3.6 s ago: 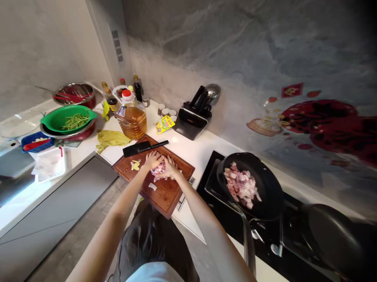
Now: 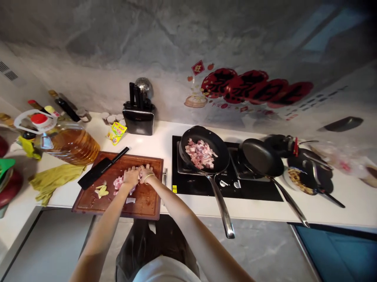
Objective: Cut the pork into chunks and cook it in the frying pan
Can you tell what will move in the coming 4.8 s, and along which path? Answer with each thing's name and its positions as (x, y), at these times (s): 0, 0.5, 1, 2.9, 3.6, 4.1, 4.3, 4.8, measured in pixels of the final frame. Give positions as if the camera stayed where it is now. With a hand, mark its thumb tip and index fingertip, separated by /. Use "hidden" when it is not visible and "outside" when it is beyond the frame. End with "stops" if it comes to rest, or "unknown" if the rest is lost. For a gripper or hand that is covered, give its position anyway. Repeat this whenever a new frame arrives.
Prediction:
handful of raw pork chunks: (137, 175) (136, 164) (195, 143) hidden hidden hidden hidden hidden
handful of raw pork chunks: hidden (127, 182) (127, 182) (127, 182) (127, 180) (126, 181) (127, 181) (137, 184)
left hand: (138, 180)/(140, 170) (137, 169)/(137, 162) unknown
right hand: (138, 184)/(136, 169) (132, 169)/(134, 164) (192, 149)/(192, 142) (144, 182)/(140, 173) (131, 187)/(132, 183) (130, 189)/(122, 174) (130, 187)/(125, 179) (140, 189)/(136, 181)

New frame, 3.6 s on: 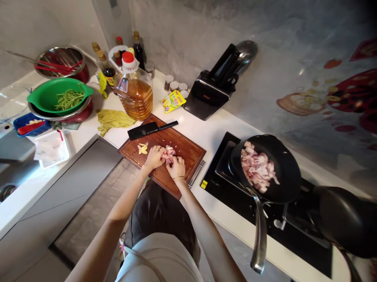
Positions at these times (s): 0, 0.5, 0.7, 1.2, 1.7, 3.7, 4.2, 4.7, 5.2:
handful of raw pork chunks: (169, 155) (167, 156) (168, 156) (177, 164) (171, 162) hidden hidden hidden hidden
left hand: (162, 158)/(165, 153) (162, 160)/(164, 147) (163, 160)/(164, 152) (159, 166)/(158, 156) (159, 148)/(160, 144) (168, 167)/(170, 164) (198, 170)/(196, 157) (153, 154)/(156, 152) (150, 156)/(151, 153)
right hand: (169, 163)/(170, 160) (166, 163)/(165, 147) (168, 162)/(165, 153) (176, 169)/(174, 160) (170, 164)/(167, 161) unknown

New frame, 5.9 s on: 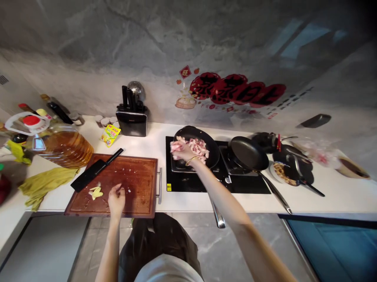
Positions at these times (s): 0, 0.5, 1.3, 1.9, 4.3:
handful of raw pork chunks: (178, 147) (192, 148) hidden hidden hidden
left hand: (121, 189)/(120, 185) (127, 193)/(128, 191) (195, 151)/(197, 147) outside unknown
right hand: (170, 154)/(170, 147) (194, 145)/(196, 142) (227, 173)/(224, 163) outside unknown

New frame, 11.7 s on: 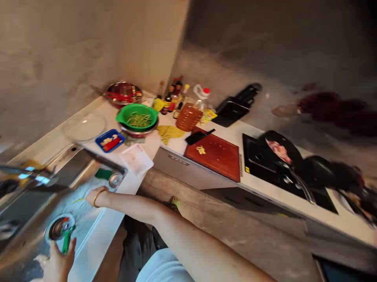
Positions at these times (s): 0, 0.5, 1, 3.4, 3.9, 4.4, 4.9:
yellow ginger slices: (201, 150) (201, 150) (201, 150) (298, 155) (278, 147) stops
green onion stalks: hidden (311, 143) (290, 144) (275, 146) stops
left hand: (70, 241)/(55, 237) (206, 172)/(198, 167) (221, 158)/(219, 159) (218, 160)/(215, 158) (216, 159)/(213, 158) (215, 160)/(213, 159) (207, 152)/(207, 151)

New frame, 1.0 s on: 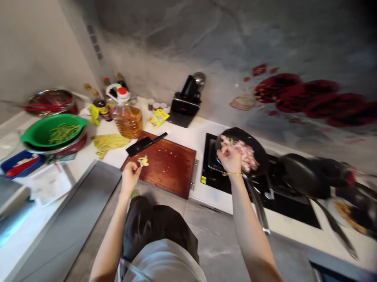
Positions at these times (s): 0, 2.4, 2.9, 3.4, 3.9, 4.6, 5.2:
yellow ginger slices: (143, 161) (256, 151) (237, 143) stops
left hand: (138, 168)/(137, 169) (152, 167)/(151, 165) (148, 167)/(148, 165) (147, 168)/(148, 166) (136, 160)/(139, 158) (106, 134)/(110, 132) (85, 114)/(90, 115)
right hand: (215, 150)/(216, 151) (255, 148)/(257, 147) (253, 138)/(254, 137) (252, 146)/(250, 145) (157, 155)/(152, 150) (91, 104)/(94, 99) (85, 80)/(90, 78)

